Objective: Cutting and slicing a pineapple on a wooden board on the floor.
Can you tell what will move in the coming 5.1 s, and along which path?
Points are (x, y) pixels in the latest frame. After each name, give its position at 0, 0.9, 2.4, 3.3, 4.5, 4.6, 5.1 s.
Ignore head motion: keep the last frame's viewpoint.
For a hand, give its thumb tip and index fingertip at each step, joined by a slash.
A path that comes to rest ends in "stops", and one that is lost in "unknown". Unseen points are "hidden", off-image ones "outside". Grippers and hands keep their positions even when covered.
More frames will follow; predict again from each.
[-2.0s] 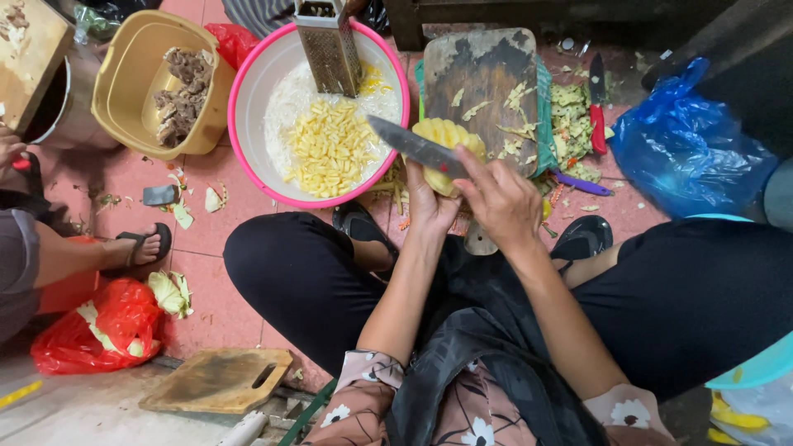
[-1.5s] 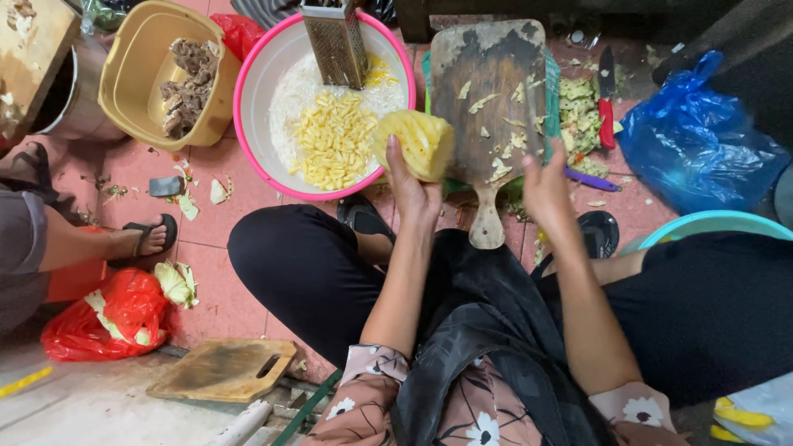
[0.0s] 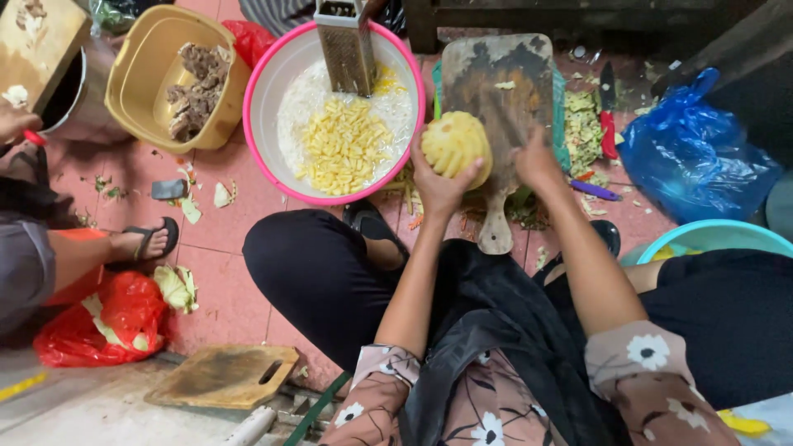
yellow-handled knife: (508, 126) (562, 99) (480, 176) (516, 157) (442, 176) (439, 174) (436, 171)
peeled pineapple: (456, 149) (462, 130) (443, 140) (468, 158) (458, 150) (453, 149) (435, 149)
left hand: (481, 160)/(420, 124) (428, 115)/(434, 116) (400, 122)/(438, 117) (441, 145)/(460, 140) (413, 168)/(444, 139) (407, 167)/(437, 137) (400, 169)/(414, 135)
right hand: (512, 150)/(525, 131) (518, 141)/(569, 98) (501, 216)/(491, 177) (517, 190)/(536, 146) (472, 221)/(471, 174) (467, 219)/(470, 171) (464, 221)/(476, 173)

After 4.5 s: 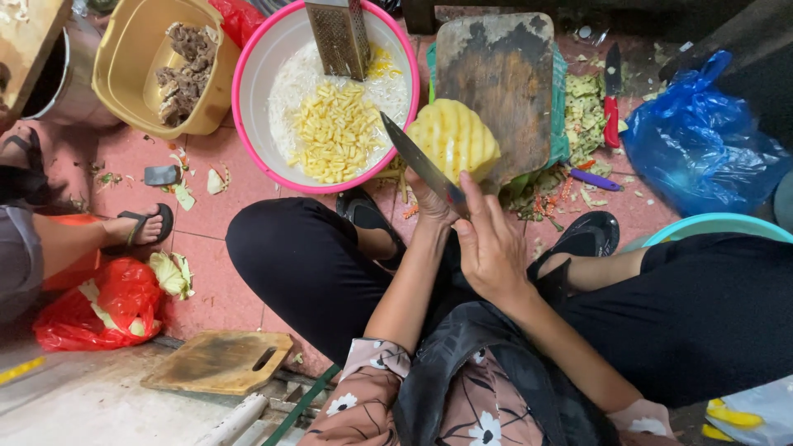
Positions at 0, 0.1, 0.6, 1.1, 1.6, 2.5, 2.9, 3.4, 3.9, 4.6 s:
yellow-handled knife: (431, 176) (429, 174) (426, 170) (433, 165) (442, 149) (535, 136) (593, 109) (453, 164) (462, 170) (479, 151)
peeled pineapple: (454, 142) (448, 141) (429, 141) (437, 143) (418, 145) (429, 149) (424, 146) (409, 146) stops
left hand: (406, 162)/(439, 131) (400, 161)/(432, 128) (393, 163)/(408, 127) (398, 158)/(420, 127) (402, 171)/(398, 137) (418, 175)/(378, 129) (390, 167)/(391, 128) (381, 163)/(398, 129) (393, 171)/(399, 135) (364, 156)/(394, 124)
right hand: (462, 223)/(461, 174) (457, 221)/(461, 171) (455, 221)/(468, 172) (458, 216)/(466, 169) (468, 204)/(461, 155) (524, 178)/(536, 129) (551, 176)/(580, 142) (470, 217)/(470, 166) (474, 212)/(473, 165) (497, 206)/(506, 155)

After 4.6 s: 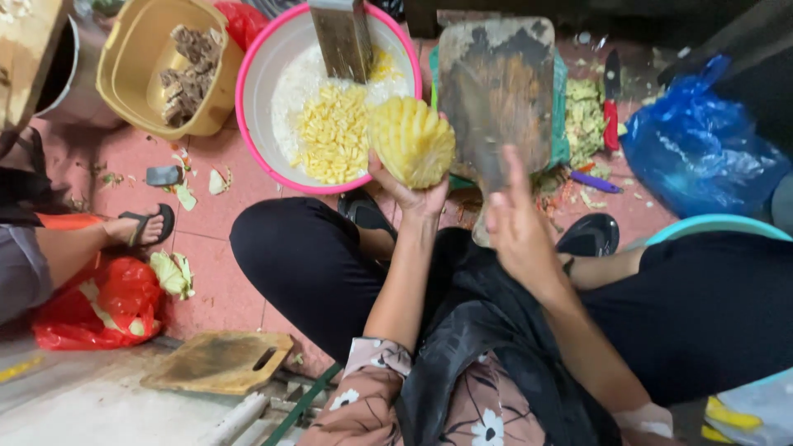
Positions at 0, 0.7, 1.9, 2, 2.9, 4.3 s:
yellow-handled knife: (483, 142) (454, 158) (528, 124) (542, 118) (542, 197) (551, 168)
peeled pineapple: (411, 141) (417, 143) (449, 146) (446, 144) (492, 107) (485, 119)
left hand: (368, 148)/(398, 118) (380, 155)/(407, 129) (448, 157)/(403, 120) (453, 156)/(400, 118) (469, 93)/(466, 78) (441, 171)/(437, 173)
right hand: (500, 197)/(510, 147) (461, 202)/(465, 161) (509, 187)/(540, 143) (514, 180)/(556, 137) (544, 225)/(560, 211) (549, 203)/(574, 174)

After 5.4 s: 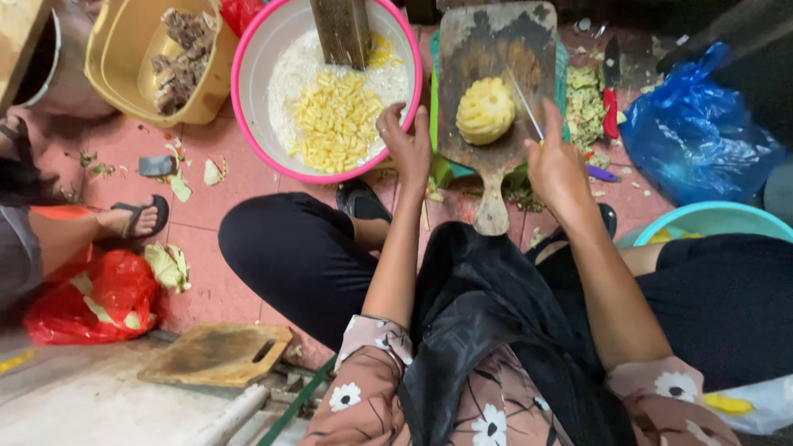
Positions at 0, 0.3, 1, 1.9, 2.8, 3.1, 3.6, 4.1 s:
yellow-handled knife: (530, 114) (515, 94) (514, 90) (513, 107) (511, 111) (517, 109) (517, 113) (514, 116)
left hand: (422, 109)/(404, 105) (475, 87)/(458, 73) (559, 38)/outside (567, 57)/(559, 2) (542, 39)/outside (550, 42)/outside (536, 26)/outside (532, 21)/outside
right hand: (525, 144)/(539, 105) (522, 120)/(541, 124) (527, 97)/(540, 121) (519, 123)/(534, 130) (513, 130)/(536, 110) (528, 133)/(549, 143) (523, 133)/(542, 141) (515, 137)/(535, 140)

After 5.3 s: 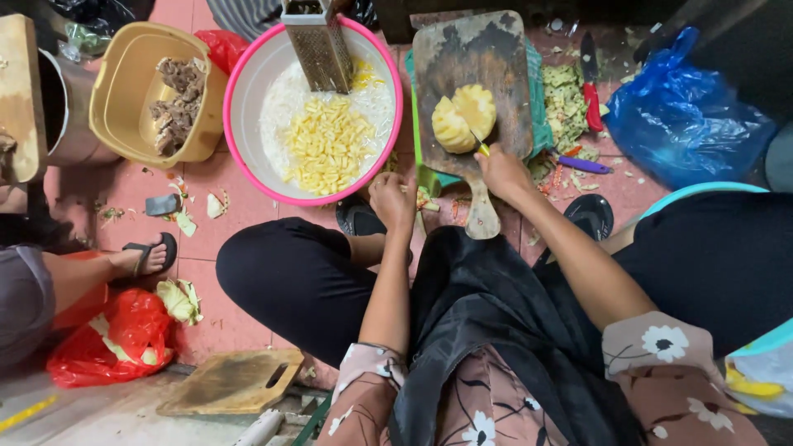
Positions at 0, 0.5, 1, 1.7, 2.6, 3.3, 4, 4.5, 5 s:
yellow-handled knife: (477, 139) (476, 151) (496, 174) (543, 86) (512, 54) (476, 66) (493, 76) (456, 81) (455, 85)
peeled pineapple: (463, 118) (461, 117) (484, 120) (474, 121) (468, 80) (484, 45) (478, 32) stops
left hand: (414, 182)/(405, 184) (478, 133)/(424, 97) (506, 149)/(478, 97) (443, 136)/(407, 123) (470, 127)/(442, 100) (430, 93)/(433, 73) (448, 112)/(443, 72) (457, 109)/(452, 92) (452, 103)/(446, 92)
right hand: (476, 156)/(490, 157) (477, 160)/(492, 163) (497, 197)/(512, 202) (496, 131)/(540, 118) (483, 82)/(499, 82) (486, 92)/(500, 91) (499, 123)/(515, 127) (465, 116)/(483, 120) (460, 119)/(482, 114)

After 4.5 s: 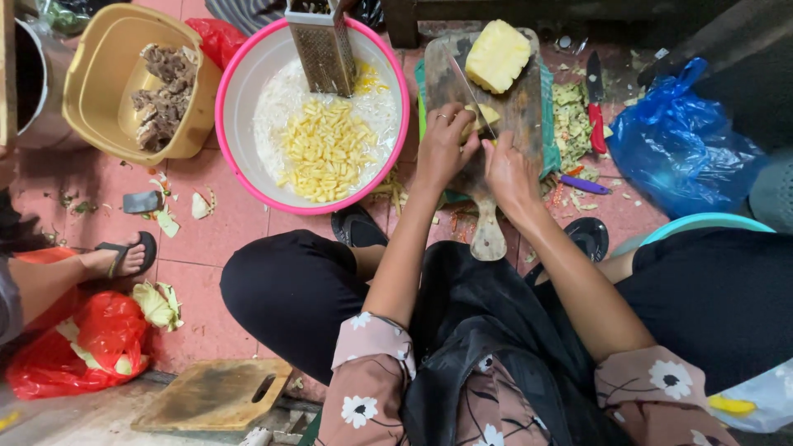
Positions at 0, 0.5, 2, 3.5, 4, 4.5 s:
yellow-handled knife: (477, 107) (473, 107) (498, 142) (492, 144) (485, 153) (502, 186)
pineapple wedge: (470, 120) (465, 116) (474, 138) (471, 131) (467, 131) (450, 141)
pineapple chunk: (488, 114) (485, 110) (509, 113) stops
left hand: (477, 135)/(474, 119) (472, 130)/(467, 118) (482, 154)/(472, 119) (479, 143)/(470, 115) (475, 143)/(464, 116) (434, 143)/(426, 121)
right hand: (486, 144)/(502, 147) (476, 143)/(498, 138) (508, 180)/(519, 183) (500, 158)/(505, 169) (487, 170)/(495, 171) (506, 224)/(515, 230)

